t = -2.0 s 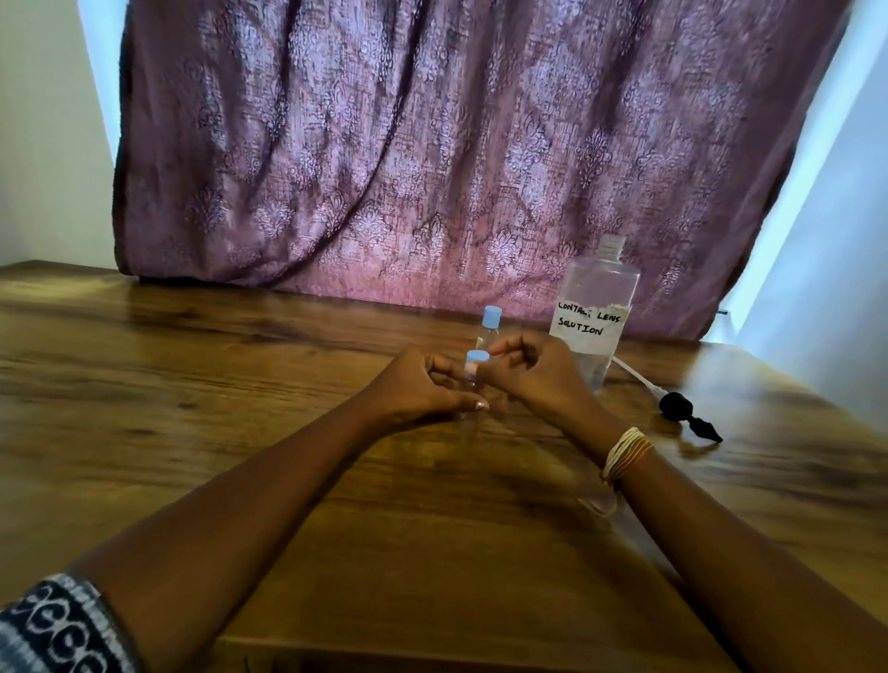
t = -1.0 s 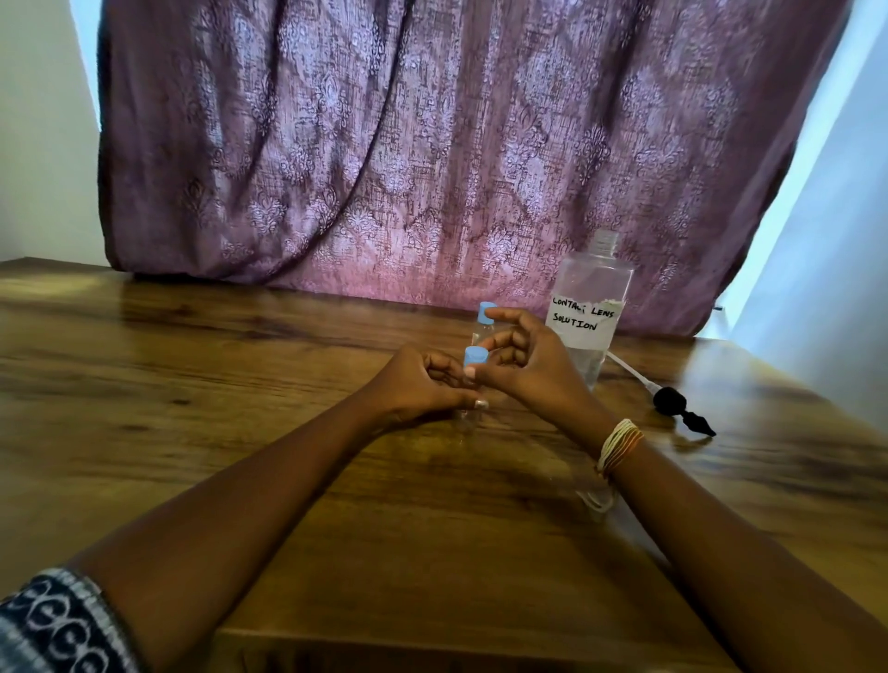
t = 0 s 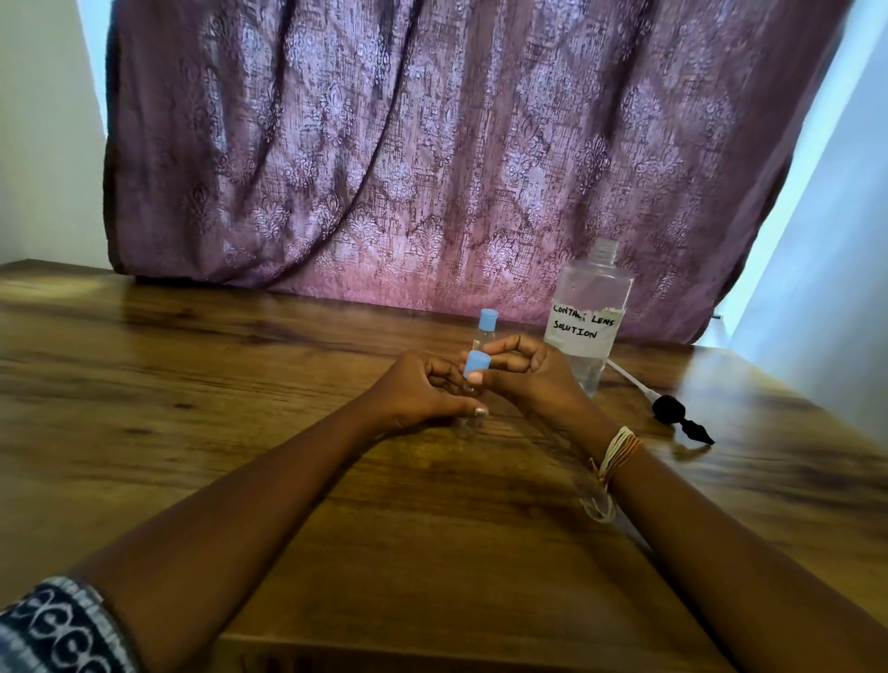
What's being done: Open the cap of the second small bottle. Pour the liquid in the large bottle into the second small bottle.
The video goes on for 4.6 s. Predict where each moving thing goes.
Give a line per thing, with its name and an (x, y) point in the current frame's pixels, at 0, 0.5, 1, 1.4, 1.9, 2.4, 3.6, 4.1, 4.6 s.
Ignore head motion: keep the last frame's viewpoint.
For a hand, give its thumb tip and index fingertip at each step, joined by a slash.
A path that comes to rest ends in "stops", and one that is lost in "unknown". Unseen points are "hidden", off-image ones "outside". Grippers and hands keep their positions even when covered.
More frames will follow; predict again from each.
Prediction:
small blue cap: (477, 364) (492, 347) hidden hidden hidden hidden hidden hidden hidden
large clear bottle labeled contact lens solution: (586, 323) (586, 323) (586, 323) (586, 323) (587, 328) (561, 338) (569, 344) stops
left hand: (479, 413)/(475, 397) (479, 408)/(475, 395) (471, 410)/(463, 393) (471, 415)/(465, 390) (460, 401)/(483, 373) (471, 390)/(482, 374) (476, 389)/(486, 382) stops
right hand: (470, 382)/(479, 353) (492, 357)/(484, 337) (461, 381)/(462, 369) (543, 327)/(551, 331) (568, 297)/(599, 283) (531, 370)/(544, 305) (513, 361)/(516, 318) (515, 357)/(519, 315) (516, 353)/(520, 311)

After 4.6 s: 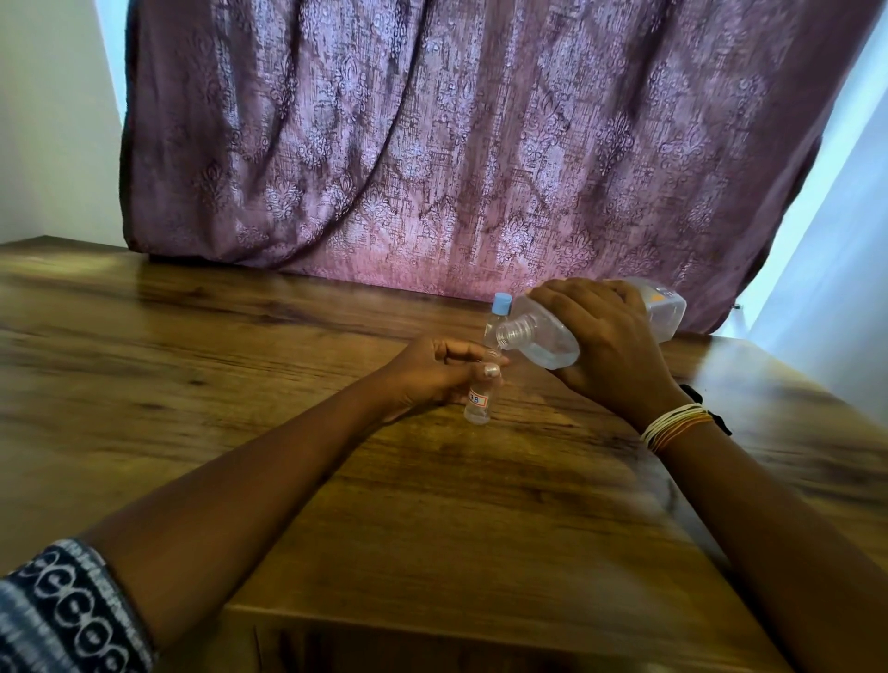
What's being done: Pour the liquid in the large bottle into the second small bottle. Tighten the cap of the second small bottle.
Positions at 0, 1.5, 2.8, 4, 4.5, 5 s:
small blue cap: hidden hidden hidden hidden (474, 354) (496, 333)
large clear bottle labeled contact lens solution: (588, 322) (591, 320) (587, 321) (590, 318) (588, 303) (588, 303)
left hand: (490, 374)/(502, 363) (491, 374)/(505, 364) (488, 373)/(502, 362) (486, 382)/(499, 366) (474, 411)/(486, 383) (468, 407)/(483, 379)
right hand: (530, 337)/(536, 294) (532, 338)/(536, 293) (525, 343)/(532, 296) (577, 370)/(581, 333) (555, 405)/(572, 382) (480, 372)/(468, 363)

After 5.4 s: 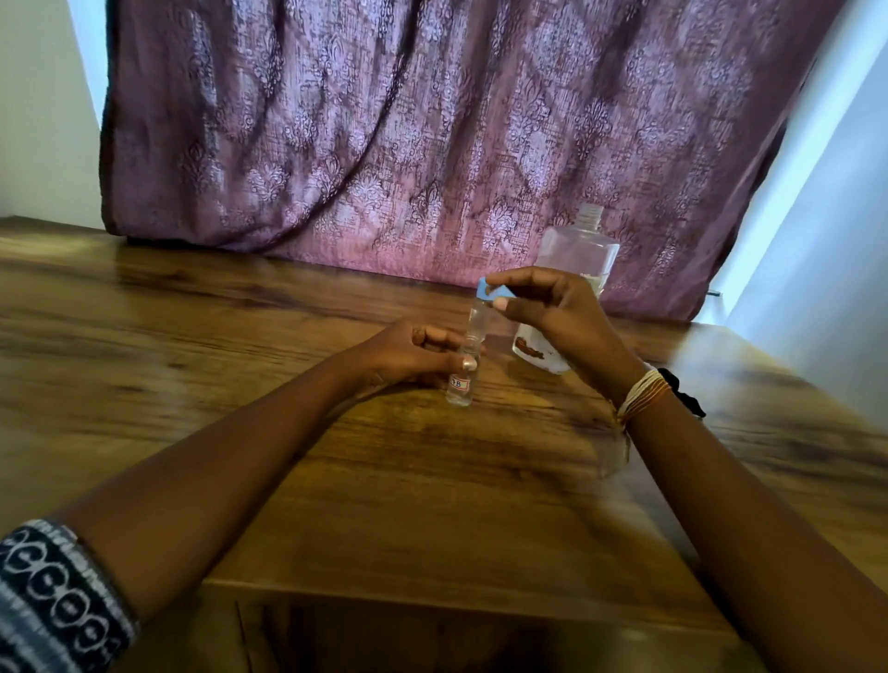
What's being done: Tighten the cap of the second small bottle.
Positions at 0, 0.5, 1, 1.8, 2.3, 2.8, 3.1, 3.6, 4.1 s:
small blue cap: (499, 296) (475, 328) (476, 330) (477, 329) (474, 330) stops
right hand: (492, 313)/(487, 292) (465, 339)/(465, 319) (470, 331)/(462, 324) (453, 329)/(487, 326) (456, 335)/(460, 286) (471, 341)/(459, 285) (465, 353)/(457, 292) (479, 344)/(464, 288) (471, 340)/(462, 309)

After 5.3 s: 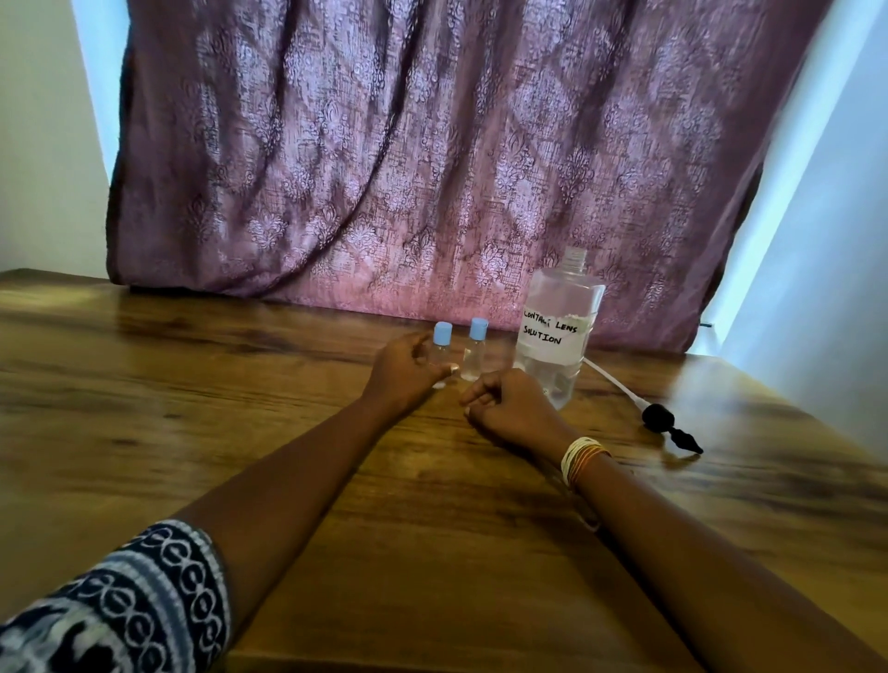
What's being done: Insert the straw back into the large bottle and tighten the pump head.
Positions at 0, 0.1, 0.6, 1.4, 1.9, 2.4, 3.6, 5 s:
large clear bottle labeled contact lens solution: (556, 330) (556, 330) (556, 330) (517, 355) (483, 372) (482, 372) (481, 375) (489, 375)
black pump head with straw: (656, 416) (656, 416) (658, 415) (636, 325) (674, 201) (682, 21) (503, 244) (505, 255)
left hand: (456, 366)/(431, 332) (462, 364)/(426, 315) (558, 296)/(538, 262) (548, 277)/(530, 294) (518, 279)/(505, 282) (515, 275)/(504, 283) (514, 276)/(505, 280) (498, 296)/(493, 289)
right hand: (473, 408)/(462, 407) (479, 411)/(471, 412) (626, 405)/(645, 394) (627, 318)/(639, 320) (671, 194)/(681, 187) outside (487, 248)/(493, 220) (498, 264)/(493, 231)

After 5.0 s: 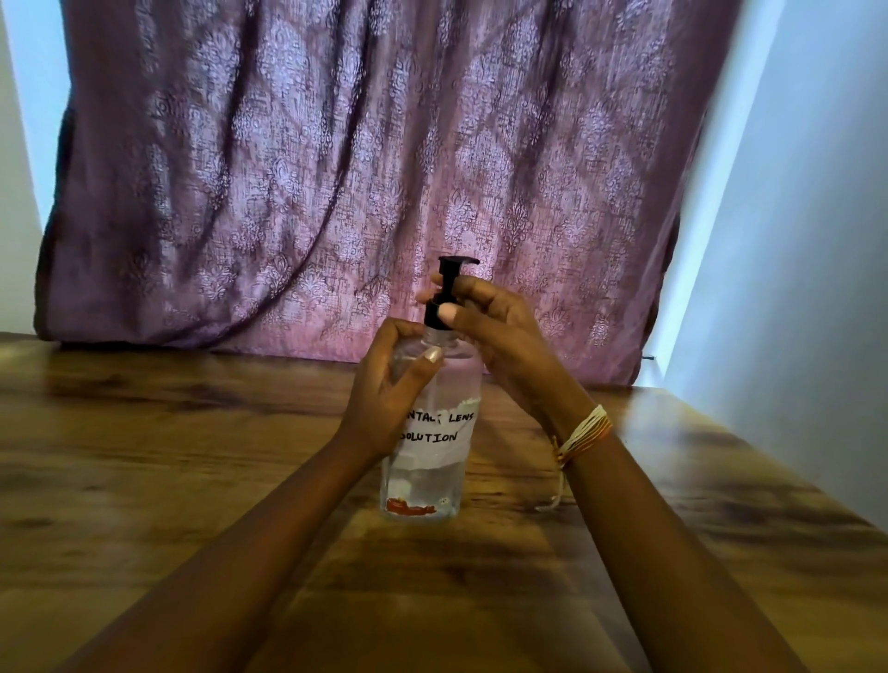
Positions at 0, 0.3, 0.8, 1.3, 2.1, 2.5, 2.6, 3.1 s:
large clear bottle labeled contact lens solution: (433, 426) (437, 429) (439, 430) (438, 432) (436, 433) (442, 432) (456, 429) (488, 378)
black pump head with straw: (440, 311) (452, 310) (453, 312) (449, 319) (448, 319) (457, 319) (470, 319) (500, 297)
left hand: (437, 349)/(435, 340) (446, 351)/(441, 335) (447, 353)/(443, 336) (445, 354)/(439, 337) (444, 352)/(435, 340) (399, 326)/(402, 322) (373, 329)/(373, 328) (398, 420)/(381, 396)
right hand: (436, 318)/(432, 286) (429, 321)/(443, 300) (431, 326)/(444, 307) (451, 320)/(441, 297) (439, 326)/(439, 295) (436, 462)/(446, 407) (451, 457)/(459, 408) (477, 394)/(494, 365)

